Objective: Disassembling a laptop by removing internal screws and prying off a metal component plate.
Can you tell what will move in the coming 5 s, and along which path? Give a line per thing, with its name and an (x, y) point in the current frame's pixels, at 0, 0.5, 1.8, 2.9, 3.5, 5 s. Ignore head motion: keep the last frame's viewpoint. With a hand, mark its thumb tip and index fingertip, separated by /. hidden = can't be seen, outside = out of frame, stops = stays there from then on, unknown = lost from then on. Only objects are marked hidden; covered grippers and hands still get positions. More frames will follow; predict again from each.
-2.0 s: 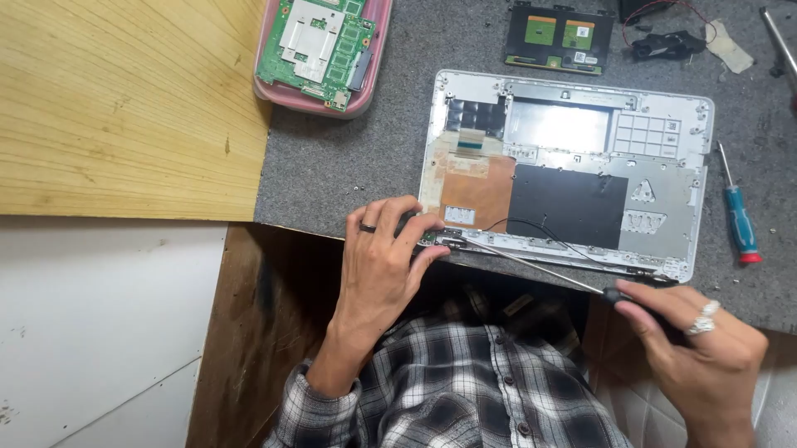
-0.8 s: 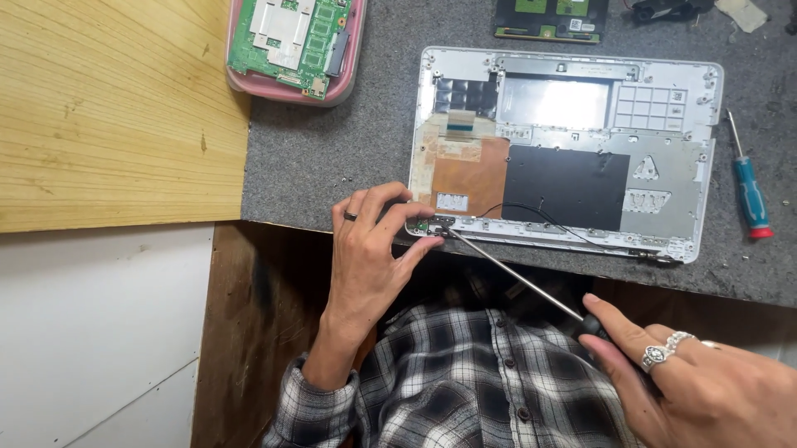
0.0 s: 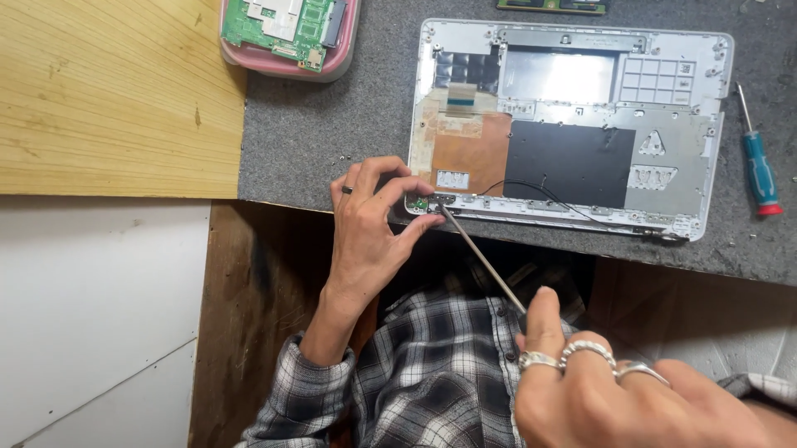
long black-handled screwdriver: (517, 305) (523, 319) (525, 309) (526, 263) (553, 270) (792, 82)
left hand: (445, 219)/(429, 195) (444, 220)/(427, 194) (442, 219)/(427, 191) (448, 224)/(438, 182) (436, 218)/(432, 195) (476, 164)/(448, 88)
right hand: (550, 303)/(549, 338) (531, 338)/(549, 307) (534, 328)/(542, 297) (541, 278)/(542, 257) (560, 297)/(570, 279) (758, 195)/outside

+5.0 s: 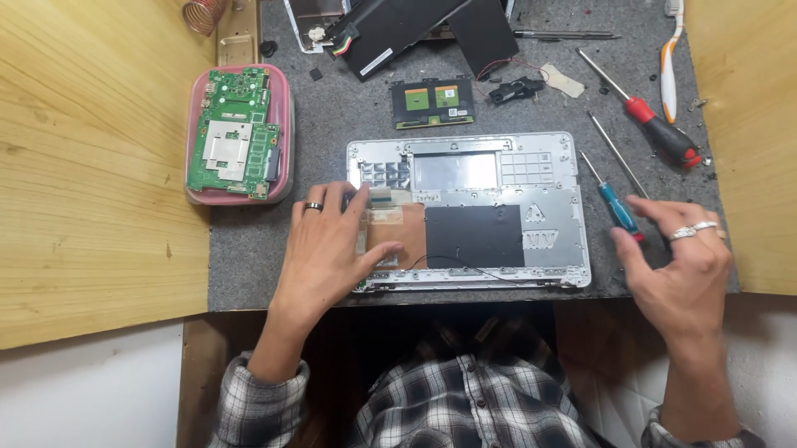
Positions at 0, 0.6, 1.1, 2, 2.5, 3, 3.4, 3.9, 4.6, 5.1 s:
left hand: (401, 243)/(369, 191) (403, 266)/(374, 170) (398, 254)/(363, 181) (342, 214)/(336, 174) (341, 239)/(326, 209) (348, 266)/(340, 226) (350, 267)/(339, 226) (351, 266)/(341, 231) (357, 265)/(355, 245) (354, 271)/(358, 261)
right hand: (616, 229)/(630, 200) (543, 275)/(550, 195) (562, 230)/(566, 172) (573, 196)/(569, 180) (571, 188)/(568, 172) (568, 184)/(569, 175) (565, 187)/(565, 174) (555, 189)/(553, 170) (568, 195)/(560, 175) (582, 229)/(580, 214)

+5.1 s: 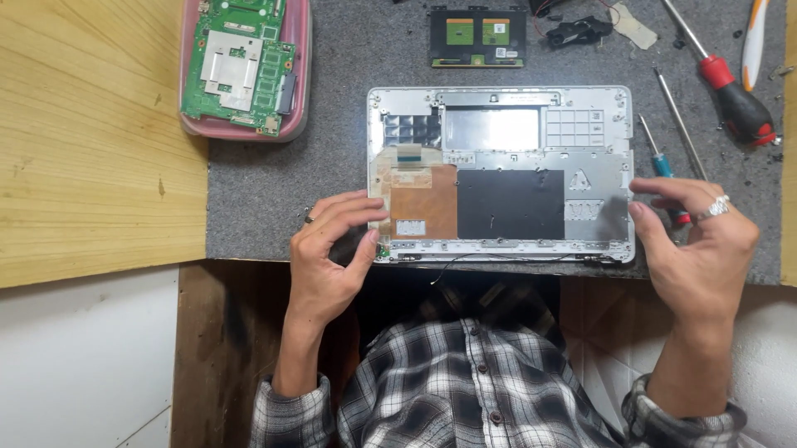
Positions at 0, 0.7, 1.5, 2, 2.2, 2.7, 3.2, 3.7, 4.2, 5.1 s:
long black-handled screwdriver: (697, 164) (697, 164) (697, 164) (697, 164) (697, 164) (697, 164) (697, 164) (618, 225) (557, 272) (441, 233)
left hand: (380, 229)/(385, 217) (408, 261)/(393, 258) (408, 271)/(393, 238) (405, 263)/(393, 262) (406, 261)/(391, 258) (406, 264)/(392, 264) (400, 259)/(392, 250) (401, 258)/(390, 250) (361, 241)/(370, 210) (393, 240)/(397, 239)
right hand: (635, 203)/(637, 187) (548, 257)/(547, 258) (706, 227)/(704, 234) (612, 261)/(611, 252) (618, 254)/(609, 256) (614, 256)/(614, 258) (668, 194)/(675, 161) (745, 184)/(744, 160) (615, 277)/(566, 244) (484, 222)/(459, 207)

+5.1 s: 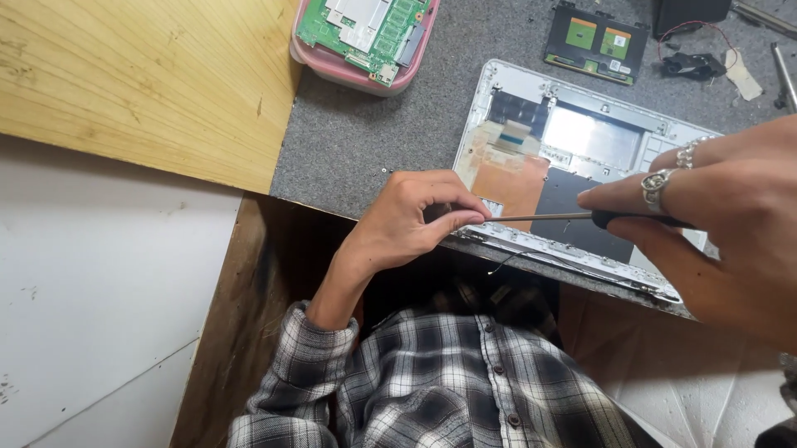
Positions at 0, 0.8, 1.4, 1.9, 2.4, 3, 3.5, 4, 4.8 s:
long black-handled screwdriver: (585, 217) (500, 217) (572, 172) (549, 179) (522, 187) (509, 196) (499, 204) (520, 199) (477, 235)
left hand: (482, 218)/(486, 218) (480, 221)/(499, 214) (484, 222)/(491, 211) (463, 218)/(446, 224) (491, 226)/(460, 222) (474, 218)/(488, 208) (486, 216)/(486, 211) (497, 232)/(471, 224) (489, 238)/(500, 233)
right hand: (608, 218)/(582, 198) (593, 175)/(612, 189) (625, 181)/(653, 161) (494, 205)/(487, 171) (624, 156)/(639, 181) (528, 134)/(581, 173) unknown

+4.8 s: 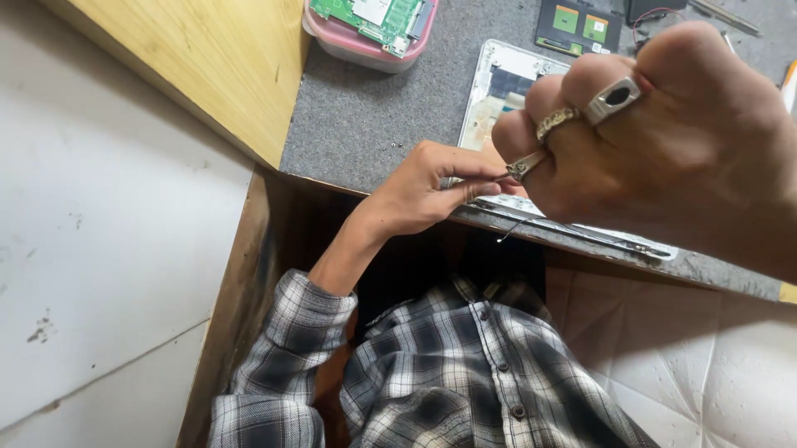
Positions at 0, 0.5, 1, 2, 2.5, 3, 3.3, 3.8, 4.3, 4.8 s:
long black-handled screwdriver: (504, 177) (545, 137) (552, 149) (530, 175) (497, 133) (493, 26) outside outside (462, 34) (462, 34)
small teal screwdriver with red cap: (709, 184) (709, 184) (709, 184) (709, 184) (709, 184) (709, 184) (740, 154) (770, 162) (774, 153) (624, 162)
left hand: (505, 193)/(515, 188) (495, 184)/(506, 172) (510, 196)/(492, 192) (513, 195)/(537, 186) (521, 180)/(499, 172) (483, 85)/(490, 63) (490, 42)/(497, 32) (446, 60)/(474, 22) (449, 58)/(475, 43) (445, 100)/(461, 61)
right hand: (532, 83)/(592, 167) (626, 92)/(646, 125) (542, 133)/(610, 77) (563, 174)/(574, 155) (695, 110)/(700, 90) (749, 154)/(751, 114) (692, 185)/(698, 178) (715, 192)/(707, 186) (717, 169)/(710, 163) (576, 207)/(532, 172)

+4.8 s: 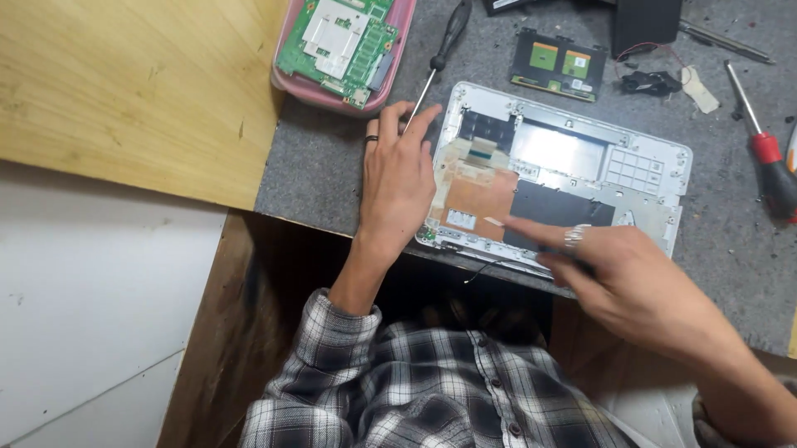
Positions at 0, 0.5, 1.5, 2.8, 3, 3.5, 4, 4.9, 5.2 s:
small teal screwdriver with red cap: (554, 248) (491, 259) hidden (478, 224) (510, 253) (481, 262) (461, 262) (462, 236) (466, 244)
left hand: (422, 145)/(437, 108) (446, 262)/(432, 210) (441, 252)/(430, 226) (442, 254)/(432, 224) (441, 250)/(431, 224) stops
right hand: (547, 262)/(504, 222) (484, 267)/(451, 232) (470, 229)/(525, 241) (498, 219)/(460, 188) (501, 264)/(490, 244) (486, 272)/(463, 237) (492, 277)/(457, 231) (505, 230)/(506, 243) (491, 256)/(508, 279)

